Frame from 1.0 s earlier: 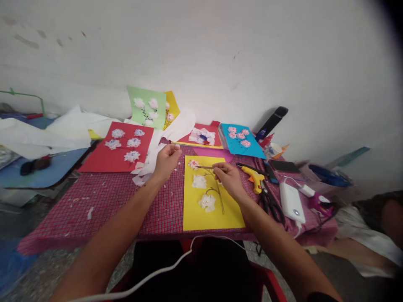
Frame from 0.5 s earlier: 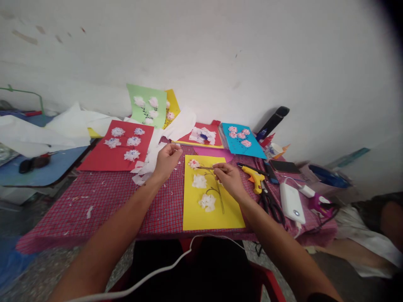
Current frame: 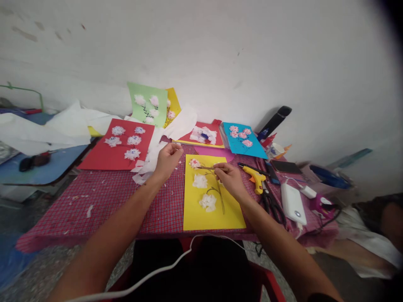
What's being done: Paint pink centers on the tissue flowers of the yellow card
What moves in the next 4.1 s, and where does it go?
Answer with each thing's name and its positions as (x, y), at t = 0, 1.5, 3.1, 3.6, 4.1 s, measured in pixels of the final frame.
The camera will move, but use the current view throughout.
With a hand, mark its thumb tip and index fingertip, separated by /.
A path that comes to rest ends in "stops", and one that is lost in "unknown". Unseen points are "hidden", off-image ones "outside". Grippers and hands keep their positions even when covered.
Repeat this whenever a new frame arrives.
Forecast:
thin paintbrush: (210, 168) (235, 170) (233, 170) (233, 169) (234, 165)
right hand: (216, 169)/(214, 168) (240, 173)/(237, 172) (238, 173)/(235, 172) (238, 172)/(235, 171) (239, 169)/(237, 168)

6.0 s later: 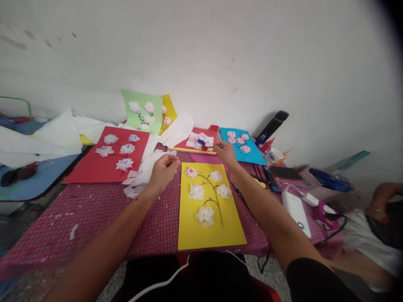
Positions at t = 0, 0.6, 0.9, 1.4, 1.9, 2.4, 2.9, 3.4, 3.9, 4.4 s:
thin paintbrush: (212, 147) (221, 147) (218, 149) (220, 148) (224, 154) (236, 187) (231, 181) stops
right hand: (217, 148)/(215, 147) (226, 147)/(225, 146) (222, 148)/(224, 149) (224, 148)/(226, 149) (231, 152)/(232, 152) (241, 184)/(239, 184) (235, 184)/(232, 184) stops

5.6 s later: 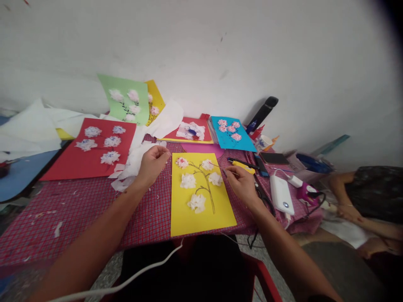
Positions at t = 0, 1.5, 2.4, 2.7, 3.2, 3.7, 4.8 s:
thin paintbrush: (222, 169) (223, 163) (222, 162) (221, 160) (204, 132) (204, 136) (219, 158)
right hand: (227, 172)/(224, 171) (229, 166)/(225, 166) (228, 164)/(224, 163) (228, 162)/(223, 162) (209, 134)/(205, 134) (208, 138)/(205, 137) (227, 159)/(225, 159)

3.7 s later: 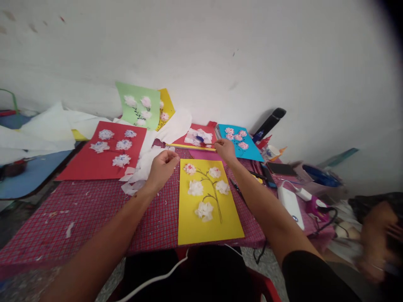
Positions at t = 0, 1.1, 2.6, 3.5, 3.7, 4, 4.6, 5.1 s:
thin paintbrush: (213, 143) (228, 166) (233, 177) (233, 179) (231, 180) (233, 178) (227, 180) (228, 177)
right hand: (217, 145)/(214, 145) (236, 168)/(234, 167) (241, 181)/(238, 180) (241, 184)/(239, 183) (238, 184)/(236, 184) (238, 182)/(236, 181) (233, 184)/(230, 182) (235, 183)/(232, 182)

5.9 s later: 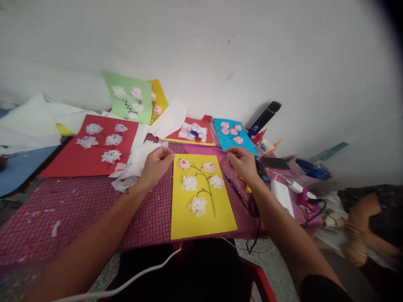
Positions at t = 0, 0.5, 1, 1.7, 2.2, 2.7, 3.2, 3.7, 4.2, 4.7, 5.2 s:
thin paintbrush: (222, 151) (208, 136) (216, 137) (221, 168) (220, 166) (226, 172) (225, 173) (224, 172) (223, 172) (222, 169) (222, 161)
right hand: (228, 154)/(225, 153) (212, 139)/(208, 138) (218, 135)/(221, 137) (228, 172)/(225, 171) (226, 171)/(222, 170) (232, 176)/(229, 175) (232, 177)/(230, 177) (228, 176)/(224, 175) (229, 176)/(225, 175) (229, 172)/(225, 172) (228, 163)/(225, 165)

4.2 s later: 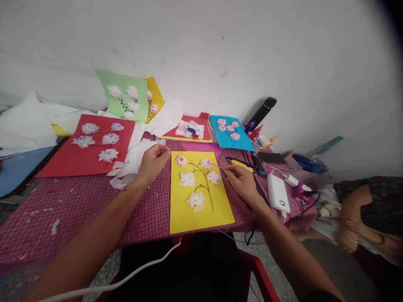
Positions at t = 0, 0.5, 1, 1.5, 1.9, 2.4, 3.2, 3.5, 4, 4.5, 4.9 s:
thin paintbrush: (220, 168) (219, 165) (219, 157) (218, 157) (220, 148) (204, 135) (223, 154) (223, 159) stops
right hand: (226, 171)/(223, 171) (226, 168)/(222, 168) (225, 159)/(222, 161) (224, 159)/(221, 160) (226, 148)/(223, 148) (208, 137)/(205, 137) (231, 157)/(231, 156) (229, 162)/(227, 162) (226, 163)/(223, 164) (224, 162)/(222, 163) (228, 162)/(224, 163)

